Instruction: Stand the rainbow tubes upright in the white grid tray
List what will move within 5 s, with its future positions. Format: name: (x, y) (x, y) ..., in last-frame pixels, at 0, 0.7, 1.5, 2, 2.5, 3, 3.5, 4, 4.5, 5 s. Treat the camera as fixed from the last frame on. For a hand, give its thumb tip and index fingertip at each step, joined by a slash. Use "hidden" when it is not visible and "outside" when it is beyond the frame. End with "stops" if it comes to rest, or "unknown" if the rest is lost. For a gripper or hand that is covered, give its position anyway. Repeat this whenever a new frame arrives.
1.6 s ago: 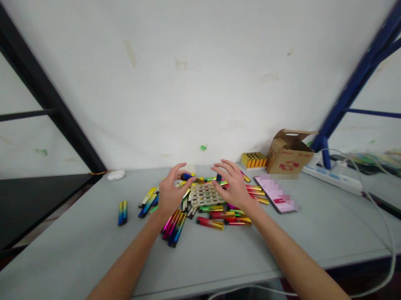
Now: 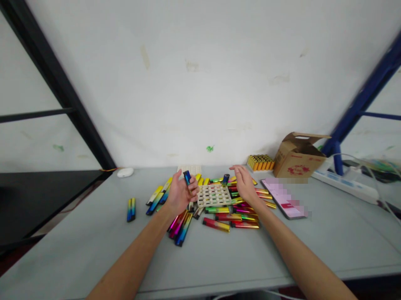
blue-yellow gradient tube: (187, 179) (191, 182) (191, 183) (192, 184) (205, 182) (211, 186) (219, 193) (221, 176) stops
left hand: (185, 168)/(191, 182) (191, 170)/(196, 187) (191, 176)/(193, 189) (189, 175)/(198, 187) (211, 184)/(211, 180) (217, 190)/(221, 188) (225, 200)/(228, 201) (207, 183)/(207, 180) (213, 203)/(207, 182) (213, 202)/(206, 184)
right hand: (237, 169)/(230, 170) (235, 170)/(228, 173) (236, 170)/(229, 172) (236, 169)/(230, 172) (237, 170)/(230, 165) (254, 164)/(221, 160) (219, 187)/(215, 185) (225, 174)/(225, 171) (221, 181)/(220, 178) (221, 181)/(221, 169)

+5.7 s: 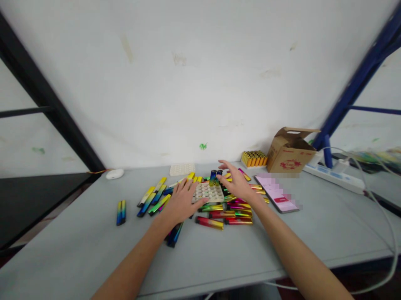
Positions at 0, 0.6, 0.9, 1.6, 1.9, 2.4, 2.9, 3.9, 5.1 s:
blue-yellow gradient tube: (156, 204) (156, 204) (163, 197) (179, 181) (178, 173) (174, 177) (182, 178) (182, 180) (180, 181)
left hand: (205, 200)/(200, 183) (206, 198)/(202, 182) (179, 184)/(181, 177) (180, 183)/(180, 182) (181, 172)/(174, 164) (175, 168)/(177, 166) (186, 175)/(188, 173) (179, 169)/(185, 182) (183, 172)/(183, 184)
right hand: (219, 177)/(218, 164) (220, 181)/(220, 181) (219, 181)/(221, 181) (228, 169)/(219, 169) (229, 170)/(220, 172) (232, 169)/(225, 170) (235, 167)/(226, 167) (233, 167)/(225, 168) (230, 170)/(223, 170)

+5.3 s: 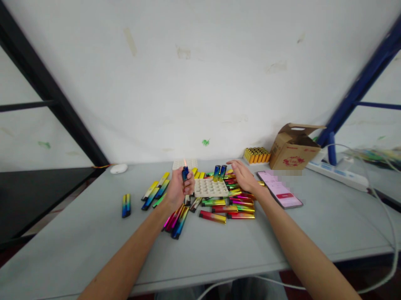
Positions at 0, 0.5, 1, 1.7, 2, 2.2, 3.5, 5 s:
blue-yellow gradient tube: (185, 175) (194, 174) (208, 178) (217, 169) stops
blue-yellow gradient tube: (162, 189) (162, 189) (162, 189) (162, 189) (162, 189) (162, 189) (162, 189) (164, 181)
left hand: (186, 167)/(188, 178) (196, 170)/(195, 172) (215, 184)/(215, 178) (204, 181)/(203, 173) (204, 189)/(201, 175) (205, 190)/(203, 178) (202, 187)/(204, 181) (167, 182)/(164, 183)
right hand: (233, 165)/(226, 165) (237, 161)/(230, 160) (221, 172)/(214, 168) (219, 168)/(217, 165) (218, 168)/(215, 164) (213, 171)/(211, 168) (227, 169)/(220, 162) (223, 181)/(222, 172)

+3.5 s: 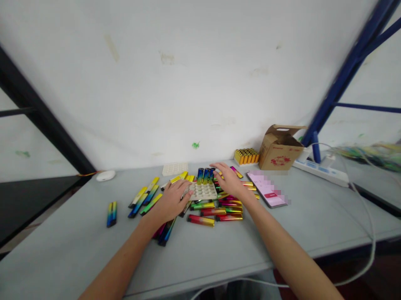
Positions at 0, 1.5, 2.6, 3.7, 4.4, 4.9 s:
blue-yellow gradient tube: (151, 195) (153, 188) (191, 184) (201, 182) (223, 163) (225, 168)
left hand: (191, 192)/(194, 185) (157, 188)/(153, 189) (183, 180)/(186, 180) (209, 195)/(209, 203) (187, 182)/(190, 190) (185, 182)/(188, 191)
right hand: (216, 172)/(210, 166) (212, 184)/(211, 175) (199, 191)/(192, 183) (199, 179)/(195, 184) (222, 159)/(223, 161) (228, 158)/(228, 173)

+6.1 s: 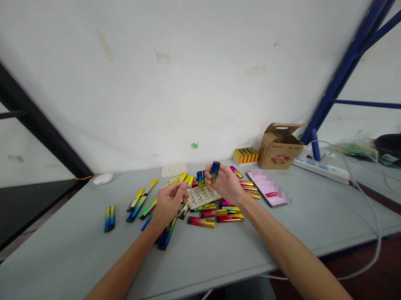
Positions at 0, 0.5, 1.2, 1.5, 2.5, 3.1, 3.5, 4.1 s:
blue-yellow gradient tube: (214, 172) (190, 191) (176, 184) (176, 186) (173, 188) (175, 189) (176, 189) (179, 187)
left hand: (186, 186)/(190, 190) (202, 194)/(204, 190) (172, 175)/(185, 185) (172, 175)/(182, 190) (174, 179)/(176, 192) (177, 181)/(179, 192) (175, 179)/(184, 183) (196, 189)/(194, 189)
right hand: (217, 163)/(209, 171) (191, 194)/(187, 188) (227, 158)/(226, 163) (232, 160)/(233, 165) (233, 160)/(232, 165) (231, 163)/(230, 165) (231, 162)/(230, 165) (210, 178)/(205, 177)

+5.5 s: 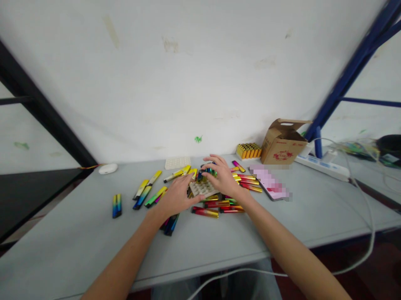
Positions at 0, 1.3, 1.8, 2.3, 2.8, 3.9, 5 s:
white grid tray: (203, 187) (205, 185) (205, 178) stops
left hand: (202, 196)/(196, 174) (197, 196)/(195, 176) (194, 186)/(193, 169) (194, 190)/(194, 171) (170, 177)/(172, 171) (157, 180)/(157, 174) (170, 180)/(171, 183)
right hand: (203, 173)/(200, 170) (217, 196)/(211, 172) (215, 187)/(212, 167) (217, 189)/(213, 163) (218, 172)/(213, 165) (224, 162)/(220, 159) (214, 175)/(209, 176)

